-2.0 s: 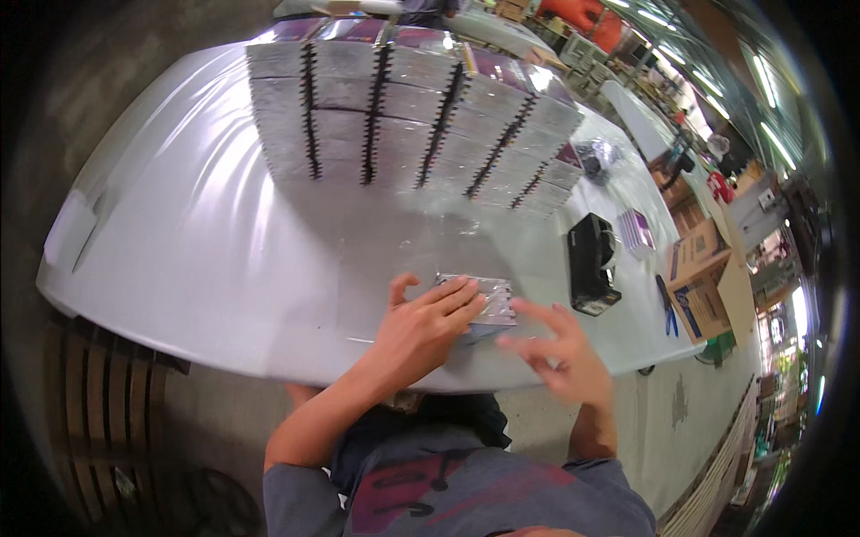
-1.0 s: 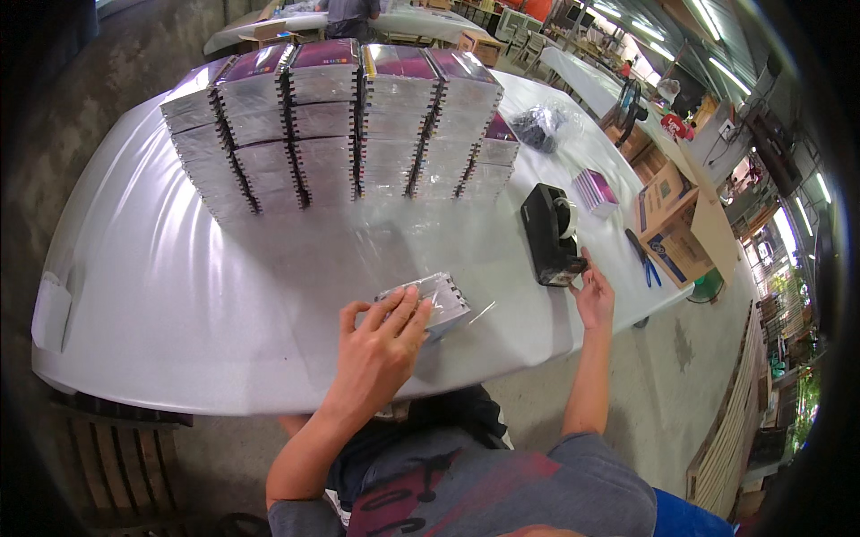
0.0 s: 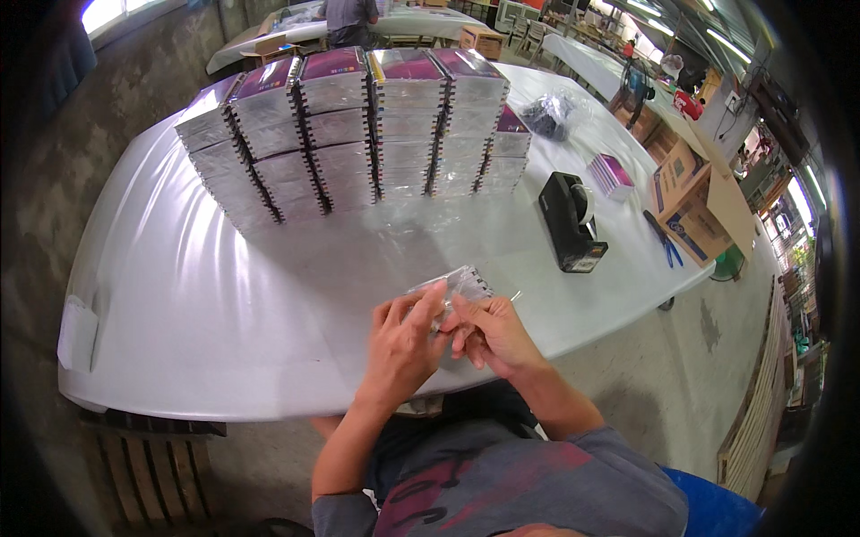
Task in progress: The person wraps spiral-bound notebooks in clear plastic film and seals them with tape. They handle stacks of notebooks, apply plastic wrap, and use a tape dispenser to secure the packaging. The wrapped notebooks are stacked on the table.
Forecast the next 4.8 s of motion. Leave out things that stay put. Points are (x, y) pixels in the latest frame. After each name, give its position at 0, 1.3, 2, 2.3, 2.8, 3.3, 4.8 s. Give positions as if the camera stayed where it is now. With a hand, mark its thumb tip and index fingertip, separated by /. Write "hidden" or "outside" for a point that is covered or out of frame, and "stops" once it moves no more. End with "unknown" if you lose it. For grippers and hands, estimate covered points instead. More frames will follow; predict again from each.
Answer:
plastic-wrapped bundle of purple spiral notebooks: (450, 295) (483, 305) (563, 89) (509, 111) stops
stack of spiral notebooks with purple and blue covers: (611, 176) (611, 176) (611, 176) (611, 176) (611, 176) (606, 178) (631, 172)
left hand: (444, 330)/(440, 282) (491, 368)/(538, 345) (451, 371)/(441, 317) (455, 372)/(443, 316) (444, 351)/(406, 294) (578, 236)/(574, 184) (536, 268)/(554, 218)
right hand: (462, 295)/(444, 325) (539, 312)/(504, 308) (586, 104)/(571, 95) (517, 105)/(505, 104) (611, 144)/(605, 136) (616, 176)/(616, 186) (629, 186)/(621, 182)

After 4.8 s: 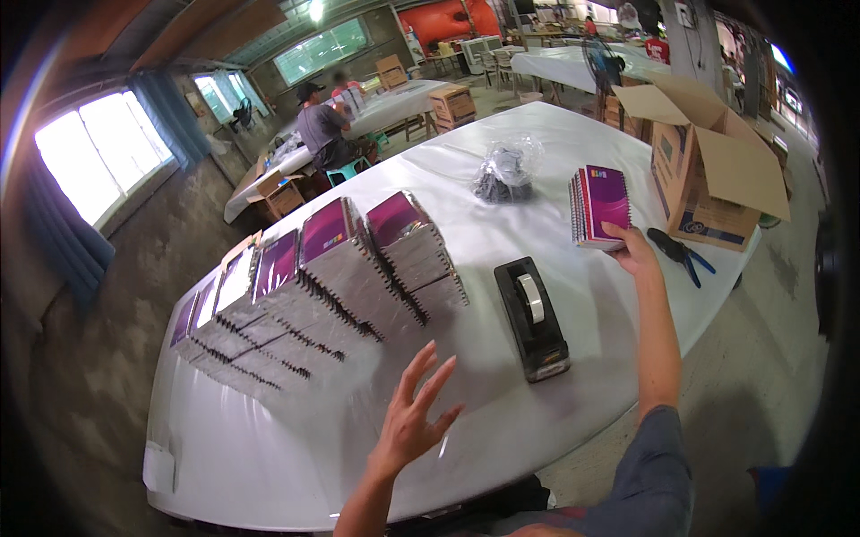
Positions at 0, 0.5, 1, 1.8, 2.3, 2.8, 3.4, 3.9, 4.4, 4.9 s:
stack of spiral notebooks with purple and blue covers: (601, 207) (385, 417) (351, 448) (378, 444) (384, 448) (365, 427) (376, 433) (372, 434) (376, 428) (368, 427)
clear plastic film sheet: hidden hidden (361, 453) (361, 453) (361, 453) (361, 453) (373, 447) (353, 449) (377, 451) (387, 453)
left hand: (463, 410)/(455, 363) (397, 438)/(409, 433) (375, 469)/(340, 435) (397, 465)/(351, 435) (404, 463)/(360, 445) (366, 434)/(349, 414) (356, 462)/(338, 450) (344, 476)/(320, 431) (384, 462)/(347, 410) (389, 470)/(346, 403)
right hand: (605, 226)/(600, 219) (428, 446)/(419, 385) (368, 485)/(350, 398) (390, 471)/(386, 419) (398, 465)/(393, 425) (373, 450)/(378, 413) (367, 444)/(386, 427) (355, 448)/(380, 428) (362, 452)/(390, 423) (372, 429)/(391, 385)

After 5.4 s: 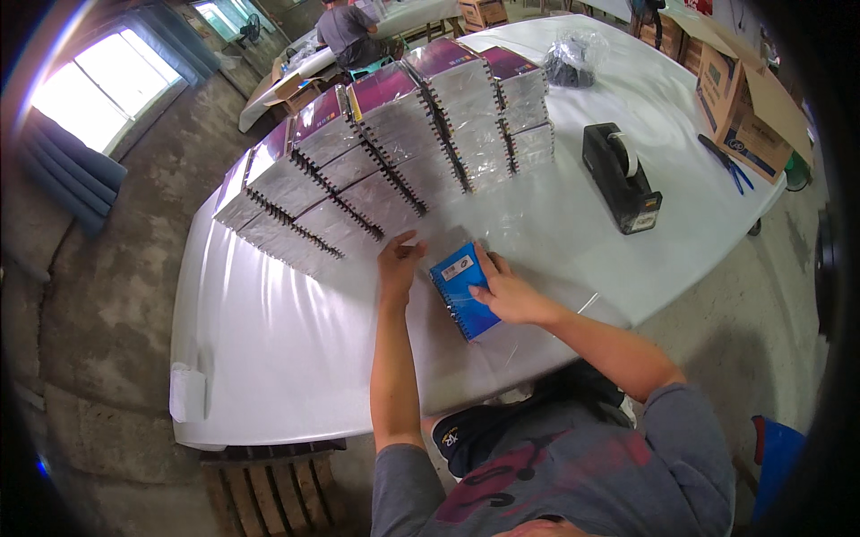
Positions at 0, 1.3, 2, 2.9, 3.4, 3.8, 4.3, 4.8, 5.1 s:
clear plastic film sheet: (494, 302) (505, 287) (484, 291) (484, 282) (488, 283) (491, 284) stops
left hand: (422, 246)/(409, 232) (479, 316)/(468, 279) (499, 312)/(522, 279) (477, 307)/(506, 265) (481, 311)/(493, 255) (481, 314)/(485, 258) (488, 315)/(456, 273) (523, 309)/(486, 261) (496, 308)/(466, 269)
right hand: (471, 289)/(481, 243) (546, 278)/(553, 267) (502, 331)/(506, 329) (442, 234)/(437, 223) (445, 217)/(441, 206) (507, 264)/(445, 245) (497, 279)/(490, 274) stops

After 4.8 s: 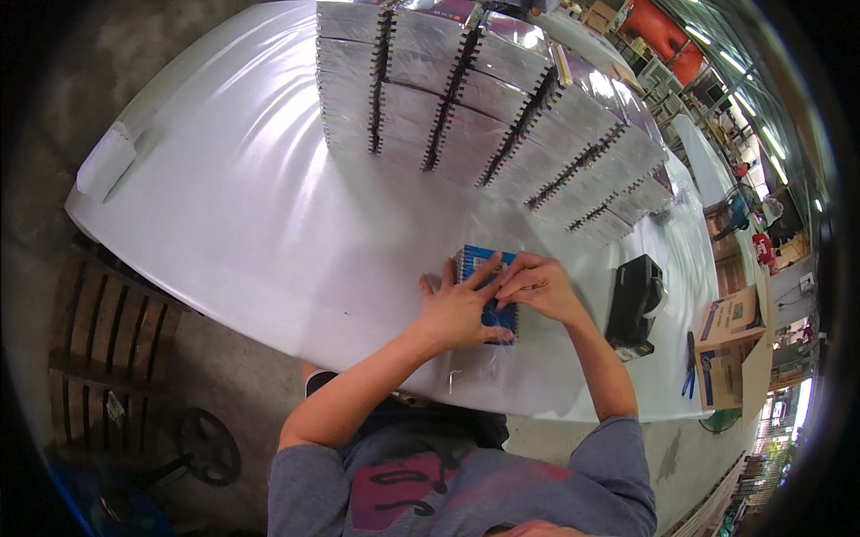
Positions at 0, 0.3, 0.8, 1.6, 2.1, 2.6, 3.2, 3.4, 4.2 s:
strip of clear tape: hidden hidden hidden hidden hidden hidden (642, 346) (626, 354) (565, 295)
left hand: (505, 342)/(504, 275) (489, 324)/(489, 269) (484, 328)/(490, 276) (489, 281)/(476, 236) (476, 300)/(481, 259) (475, 298)/(481, 258) (472, 300)/(480, 260) (471, 301)/(482, 261) (471, 298)/(471, 258)
right hand: (506, 299)/(502, 294) (503, 302)/(500, 294) (503, 299)/(502, 288) (494, 306)/(482, 228) (523, 305)/(561, 236) (650, 329)/(637, 334) (646, 356)/(643, 342) (629, 359)/(624, 350) (552, 301)/(599, 240)

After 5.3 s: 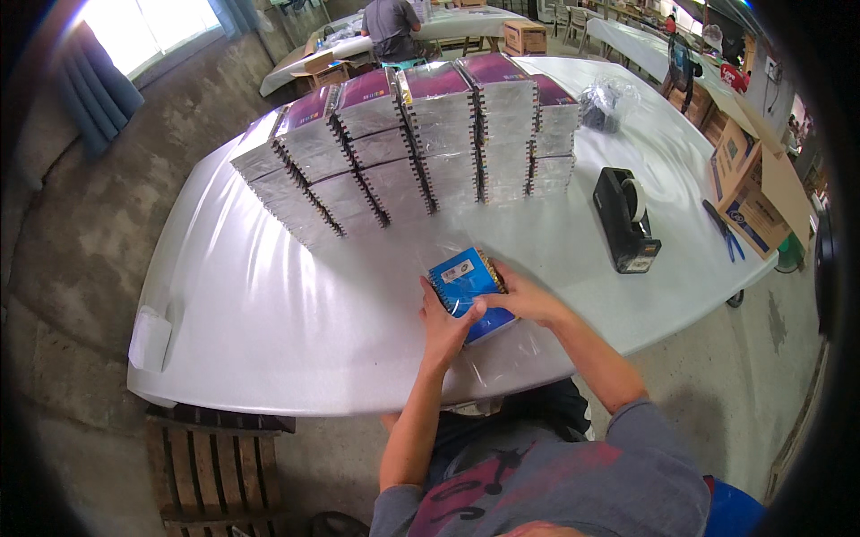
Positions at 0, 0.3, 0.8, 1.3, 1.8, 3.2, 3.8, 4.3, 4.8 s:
stack of spiral notebooks with purple and blue covers: (473, 294) (494, 297) (510, 304) (510, 309) (510, 310) (514, 310) (513, 311) (512, 309) (510, 320)
clear plastic film sheet: (474, 297) (492, 290) (509, 297) (513, 307) (511, 306) (514, 309) (513, 308) (513, 307) (510, 317)
strip of clear tape: hidden hidden hidden hidden hidden hidden (654, 250) (605, 279) (485, 305)
left hand: (484, 310)/(418, 277) (522, 346)/(417, 287) (525, 337)/(451, 294) (506, 353)/(524, 325) (493, 297)/(493, 268) (488, 377)/(521, 319) (485, 370)/(522, 317) (483, 375)/(525, 323) (478, 378)/(522, 324)
right hand: (477, 308)/(483, 257) (512, 332)/(521, 245) (516, 343)/(540, 260) (538, 340)/(532, 306) (534, 333)/(519, 314) (647, 238)/(644, 246) (657, 253)/(651, 254) (607, 272)/(599, 232) (503, 299)/(475, 225)

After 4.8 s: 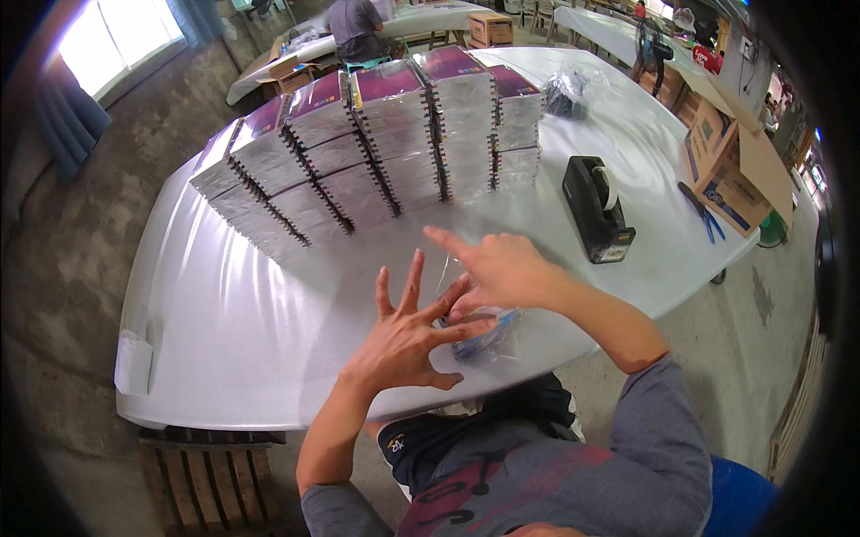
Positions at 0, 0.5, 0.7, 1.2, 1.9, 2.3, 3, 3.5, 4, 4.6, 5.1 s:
stack of spiral notebooks with purple and blue covers: (478, 322) (484, 301) (476, 312) (475, 311) (476, 316) (481, 309) (480, 308) (480, 308) (476, 303) (480, 304) (482, 312)
clear plastic film sheet: (478, 320) (484, 297) (476, 305) (475, 307) (476, 316) (481, 309) (480, 308) (480, 308) (476, 303) (480, 304) (482, 312)
strip of clear tape: hidden hidden hidden hidden hidden hidden (626, 217) (649, 260) (484, 312) (487, 316) hidden
left hand: (451, 383)/(491, 326) (487, 310)/(490, 304) (468, 301)/(455, 285) (470, 293)/(456, 279) (474, 317)/(456, 262) (474, 332)/(480, 311) (476, 330)/(483, 309) (473, 334)/(483, 313) (479, 333)/(473, 308) (478, 341)/(483, 304) (486, 357)/(477, 288)
right hand: (470, 301)/(435, 228) (517, 327)/(505, 304) (500, 317)/(494, 304) (476, 284)/(468, 267) (488, 292)/(481, 286) (567, 270)/(557, 249) (638, 219)/(628, 223) (645, 260)/(649, 256) (501, 301)/(494, 331) (489, 319)/(483, 344) (485, 339)/(495, 347)

